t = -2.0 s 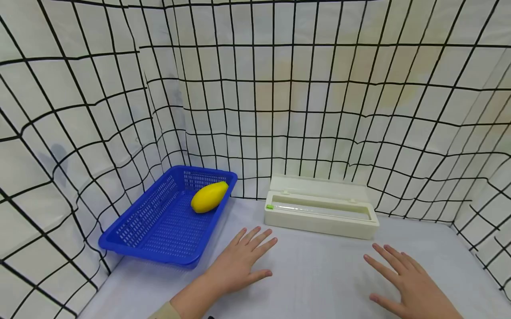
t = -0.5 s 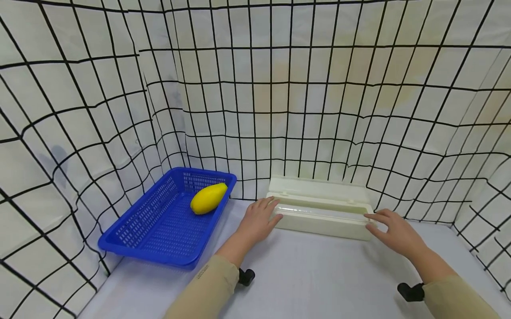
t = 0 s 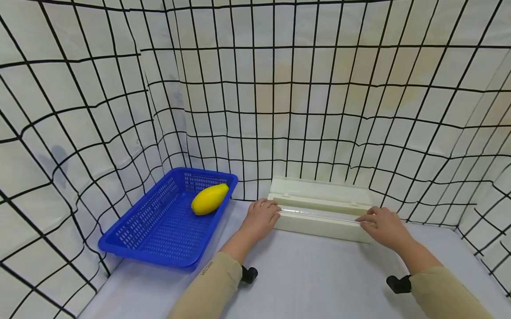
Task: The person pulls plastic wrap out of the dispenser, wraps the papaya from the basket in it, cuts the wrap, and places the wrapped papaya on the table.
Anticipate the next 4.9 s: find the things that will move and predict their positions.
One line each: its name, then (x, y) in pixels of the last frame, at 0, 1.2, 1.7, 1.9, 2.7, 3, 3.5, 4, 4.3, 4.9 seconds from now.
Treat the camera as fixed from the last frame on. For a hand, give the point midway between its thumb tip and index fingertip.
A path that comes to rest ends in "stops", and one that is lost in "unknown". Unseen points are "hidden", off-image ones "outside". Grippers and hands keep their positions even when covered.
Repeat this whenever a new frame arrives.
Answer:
clear plastic wrap sheet: (321, 215) (321, 213) (322, 211) (322, 209) (323, 208) (322, 206) (324, 202) (326, 200) stops
left hand: (270, 211) (272, 207) (272, 202) (271, 201) (270, 198) (269, 196) (271, 188) (273, 182) (274, 179) (274, 178)
right hand: (348, 221) (350, 218) (353, 211) (353, 210) (357, 204) (358, 200) (363, 195) (367, 190) (370, 186) (375, 180)

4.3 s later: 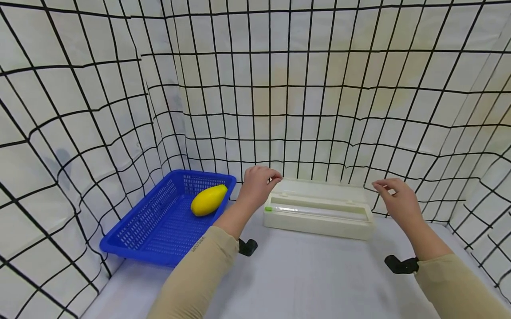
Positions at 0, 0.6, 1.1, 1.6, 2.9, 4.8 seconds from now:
clear plastic wrap sheet: (323, 197) (325, 194) (327, 191) (329, 187) (331, 186) (321, 271)
left hand: (272, 179) (271, 178) (272, 169) (272, 162) (268, 162) (259, 313)
right hand: (364, 184) (368, 178) (374, 173) (378, 167) (393, 163) unknown

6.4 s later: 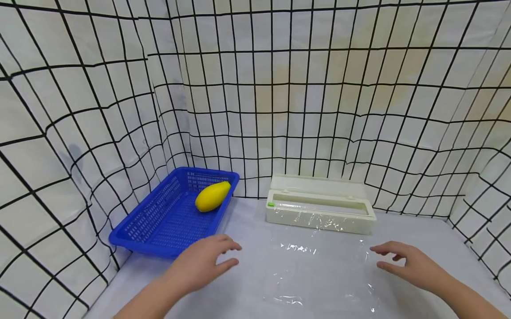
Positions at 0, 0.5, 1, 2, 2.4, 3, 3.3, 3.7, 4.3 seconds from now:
yellow papaya: (212, 197) (212, 197) (212, 197) (214, 198) (213, 199) (206, 190) (213, 181) (242, 180) (290, 218)
left hand: (231, 256) (194, 188) (195, 182) (203, 193) (204, 195) (199, 184) (205, 177) (231, 179) (277, 216)
right hand: (361, 256) (352, 221) (353, 215) (358, 217) stops

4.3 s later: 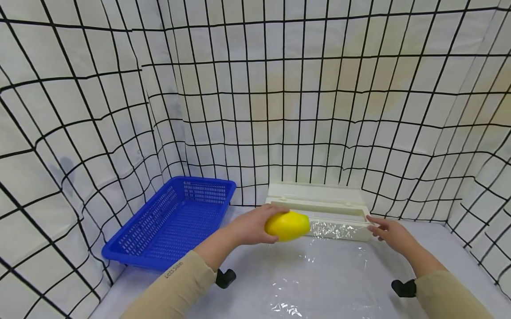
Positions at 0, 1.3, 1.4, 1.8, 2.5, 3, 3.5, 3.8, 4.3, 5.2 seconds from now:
yellow papaya: (287, 226) (318, 253) (318, 253) (316, 252) stops
clear plastic wrap sheet: (321, 274) (321, 274) (321, 274) (321, 274) (321, 274) (321, 274) (321, 274) (319, 272) (318, 265) (319, 247)
left hand: (274, 224) (303, 247) (303, 247) (301, 246) (277, 258) (257, 299) (252, 306) (253, 302) (253, 290) (261, 251)
right hand: (356, 222) (356, 221) (357, 220) (360, 222) (356, 250) (357, 307) outside outside (360, 311) (363, 262)

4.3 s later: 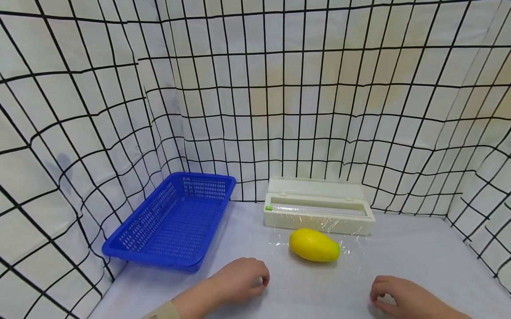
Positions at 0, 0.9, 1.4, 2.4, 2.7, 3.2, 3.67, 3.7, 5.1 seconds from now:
clear plastic wrap sheet: (319, 261) (320, 243) (319, 240) (318, 241) (317, 241) (318, 241) (317, 241) (317, 241) (317, 237)
left hand: (254, 285) (262, 247) (265, 230) (267, 235) (264, 229) (292, 245) (295, 242) (295, 242) (296, 237)
right hand: (361, 305) (364, 257) (357, 240) (349, 242) (349, 238) (345, 224) (314, 246) stops

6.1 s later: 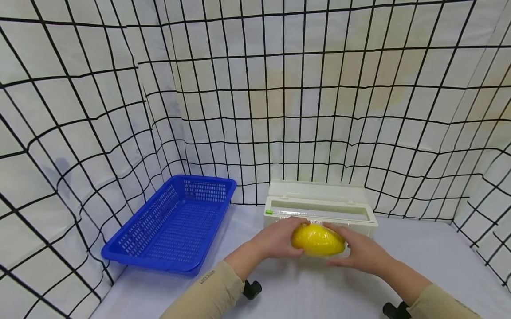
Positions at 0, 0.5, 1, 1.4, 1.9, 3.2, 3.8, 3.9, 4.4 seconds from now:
yellow papaya: (318, 240) (317, 236) (318, 233) (317, 230) (318, 226) (319, 208) (321, 193) (321, 191) (323, 182)
clear plastic wrap sheet: (319, 238) (319, 235) (319, 232) (319, 230) (319, 226) (319, 212) (321, 200) (321, 198) (323, 192)
left hand: (297, 236) (297, 235) (298, 233) (297, 229) (298, 224) (293, 205) (294, 191) (294, 189) (294, 181)
right hand: (314, 242) (313, 236) (315, 231) (317, 227) (316, 226) (317, 208) (320, 193) (320, 191) (323, 183)

